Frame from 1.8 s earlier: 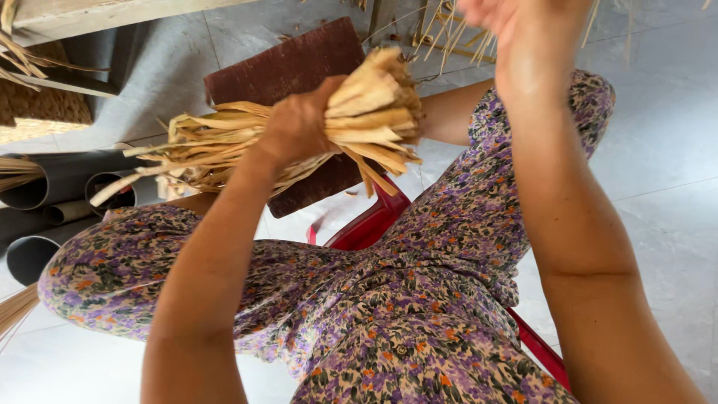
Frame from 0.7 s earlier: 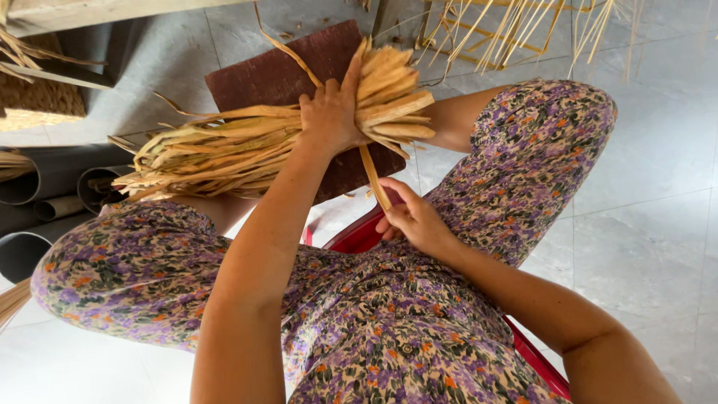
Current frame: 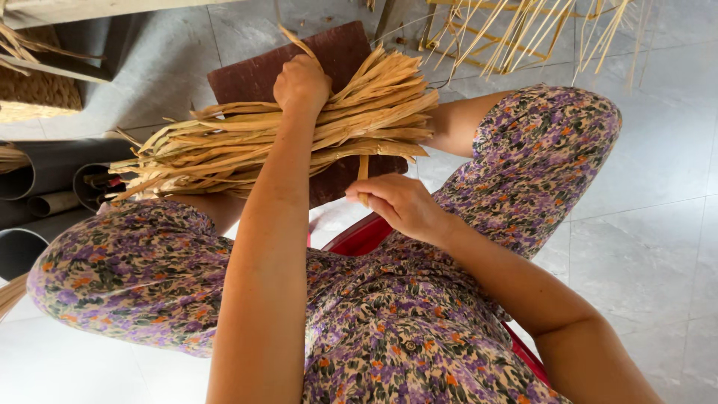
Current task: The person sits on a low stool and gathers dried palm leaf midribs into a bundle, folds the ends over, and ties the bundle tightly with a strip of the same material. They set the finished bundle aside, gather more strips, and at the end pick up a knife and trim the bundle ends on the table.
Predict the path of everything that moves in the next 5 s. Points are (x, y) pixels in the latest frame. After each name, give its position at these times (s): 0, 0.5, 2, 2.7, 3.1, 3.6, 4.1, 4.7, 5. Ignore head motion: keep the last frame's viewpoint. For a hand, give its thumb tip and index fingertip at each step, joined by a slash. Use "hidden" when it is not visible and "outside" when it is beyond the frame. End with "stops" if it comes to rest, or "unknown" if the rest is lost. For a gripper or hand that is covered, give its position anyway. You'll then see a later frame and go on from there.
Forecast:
bundle of dried palm strips: (280, 135) (272, 142) (273, 145) (273, 145) (277, 146) stops
dried palm tying strip: (363, 166) (362, 114) (361, 98) (362, 135) (364, 131) (366, 134) (364, 134) stops
left hand: (328, 77)/(303, 72) (344, 84)/(337, 80) (364, 123)/(355, 101) (358, 111)/(354, 103) (362, 111)/(358, 108) (362, 114)/(359, 110) (364, 120)/(359, 114) (337, 106)/(340, 106) (341, 106)/(340, 108)
right hand: (365, 197)/(353, 189) (358, 84)/(351, 81) (355, 112)/(349, 106) (360, 101)/(333, 97) (361, 95)/(367, 87) (358, 97)/(365, 104) (372, 116)/(388, 115) (352, 100)/(364, 87) (355, 99)/(361, 90)

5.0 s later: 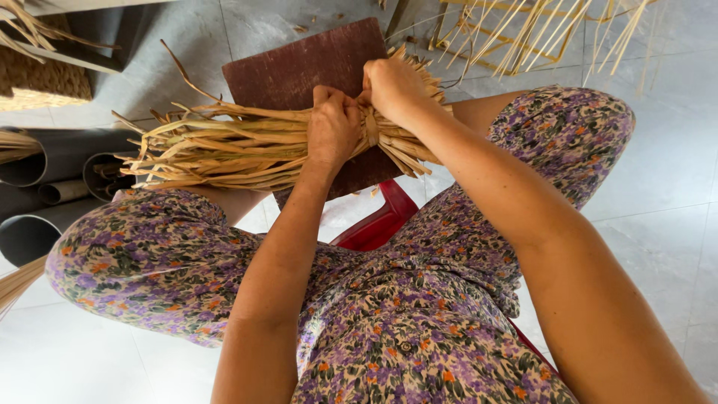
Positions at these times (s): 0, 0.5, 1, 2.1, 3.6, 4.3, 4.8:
bundle of dried palm strips: (286, 144) (282, 142) (284, 141) (287, 145) (355, 254) (367, 232) (382, 225)
dried palm tying strip: (370, 127) (364, 139) (365, 137) (355, 134) hidden hidden hidden
left hand: (351, 103)/(350, 105) (346, 110)/(345, 108) (343, 113)/(342, 110) (364, 88)/(339, 57) (484, 299)/(459, 248) (483, 283)/(500, 184) (495, 264)/(480, 139)
right hand: (364, 96)/(371, 87) (365, 101)/(367, 100) (353, 92)/(352, 80) (392, 167)/(382, 173) (471, 338)/(463, 223) (454, 307)/(495, 223) (478, 344)/(526, 236)

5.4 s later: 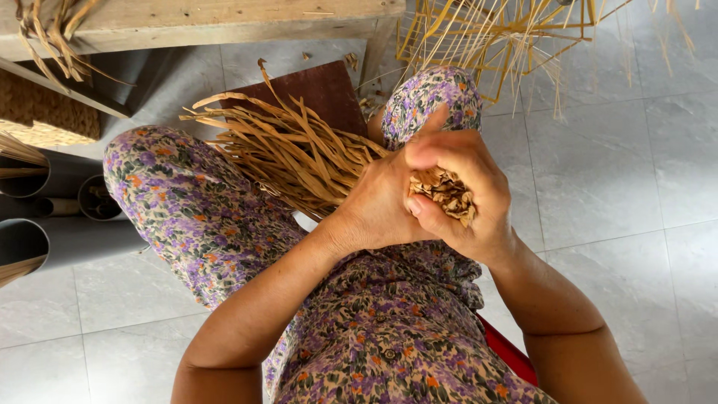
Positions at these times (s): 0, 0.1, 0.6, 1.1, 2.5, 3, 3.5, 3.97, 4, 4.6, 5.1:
bundle of dried palm strips: (342, 174) (343, 173) (336, 168) (341, 168) (341, 171) (346, 177) (348, 177) (347, 177) (348, 177) (347, 177) (330, 161)
left hand: (446, 223)/(441, 120) (446, 226)/(441, 118) (448, 229)/(443, 174) (451, 245)/(470, 166) (454, 261)/(477, 173) (452, 260)/(475, 180) (456, 263)/(480, 180) (460, 262)/(482, 176) (460, 262)/(482, 176) (460, 258)/(479, 171) (446, 232)/(438, 140)
right hand: (411, 201)/(425, 176) (406, 213)/(415, 181) (412, 196)/(423, 190) (510, 79)/(447, 63) outside outside outside outside outside outside (420, 23)/(408, 18)

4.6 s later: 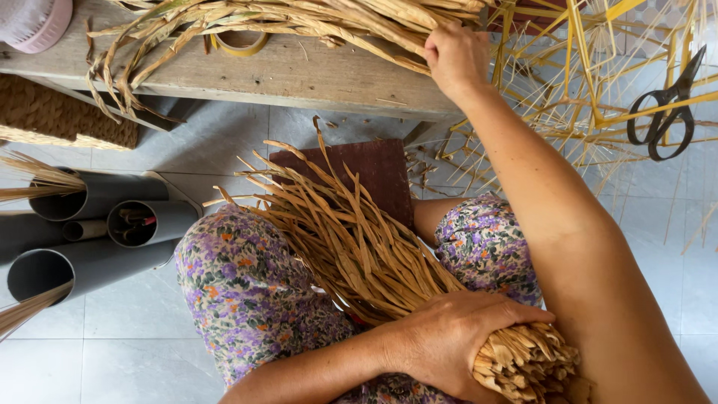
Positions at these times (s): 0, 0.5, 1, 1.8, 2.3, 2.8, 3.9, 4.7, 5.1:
bundle of dried palm strips: (390, 273) (377, 260) (428, 287) (428, 308) (429, 302) (434, 317) (427, 303) (433, 325) (448, 352)
dried palm tying strip: hidden hidden hidden hidden (440, 321) (452, 338) hidden (444, 343) (464, 363)
dried palm tying strip: (365, 45) (402, 65) (396, 232) (445, 311) (459, 330) (475, 353) (448, 354) (467, 382) (488, 391)
left hand: outside/(538, 317) (491, 371)/(499, 272) (473, 359)/(460, 243) (445, 359)/(429, 366) (421, 380)/(444, 380) (398, 392)/outside (384, 329)/(408, 332) (374, 357)/(387, 389) outside
right hand: (427, 48)/(430, 53) (493, 125)/(480, 115) (595, 284)/(576, 269) outside (453, 389)/(454, 383) (437, 372)/(448, 366) outside outside outside

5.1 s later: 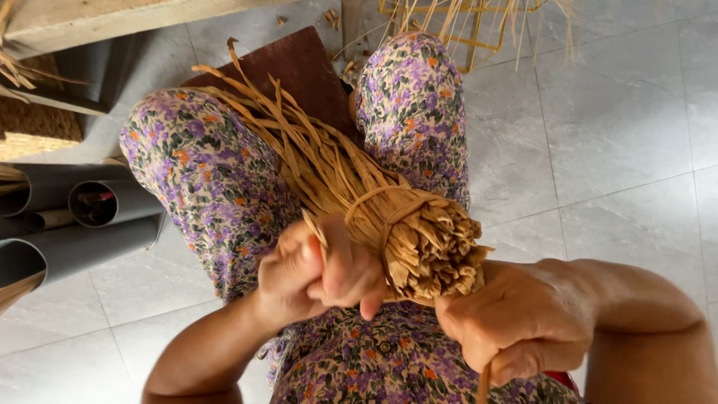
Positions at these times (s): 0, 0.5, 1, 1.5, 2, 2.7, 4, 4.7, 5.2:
bundle of dried palm strips: (348, 189) (356, 205) (361, 197) (347, 188) (348, 182) (341, 185) (333, 184) stops
dried palm tying strip: (368, 195) (377, 219) (393, 193) hidden hidden hidden (353, 216) (353, 227) hidden
dried palm tying strip: (398, 215) (416, 262) (434, 228) (440, 259) (421, 240) (407, 237) (388, 220) (387, 240) (394, 251)
left hand: (309, 251)/(334, 293) (351, 362)/(339, 384) (316, 203)/(335, 246) (459, 162)/(463, 199) (480, 151)/(467, 183) (470, 188)/(448, 212) (444, 180)/(439, 197) (418, 214)/(421, 205) (440, 203)/(453, 207)
right hand: (504, 379)/(498, 370) outside/(545, 391) (551, 292)/(533, 308) (523, 200)/(506, 205) (482, 180)/(479, 176) (471, 201)/(484, 185) (449, 194)/(458, 183) (440, 226)/(432, 220) (431, 203)/(413, 191)

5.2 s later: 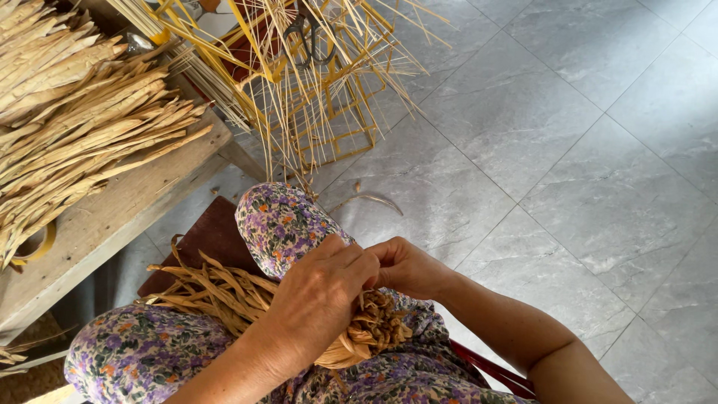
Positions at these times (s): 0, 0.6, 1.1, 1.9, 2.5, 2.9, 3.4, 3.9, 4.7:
bundle of dried palm strips: (269, 312) (270, 310) (271, 314) (284, 331) (263, 298) (195, 198) (216, 183) (153, 195) (465, 121)
dried palm tying strip: hidden hidden hidden (333, 341) (242, 267) (178, 215) hidden hidden hidden
dried palm tying strip: (348, 342) (343, 341) (343, 364) (384, 373) (347, 313) (136, 109) hidden hidden hidden
left hand: (357, 283)/(363, 283) (355, 291)/(351, 285) (356, 321)/(353, 312) (367, 383)/(341, 383) (340, 366)/(301, 278) (222, 219)/(145, 162) (245, 242)/(169, 172) (135, 213)/(92, 189) (134, 231)/(130, 218)
right hand: (368, 279)/(351, 276) (373, 282)/(362, 277) (383, 302)/(378, 302) (402, 361)/(413, 351) (391, 278)/(379, 283) (276, 254)/(251, 162) (236, 184)/(217, 158) (215, 265)/(206, 224) (501, 94)/(490, 53)

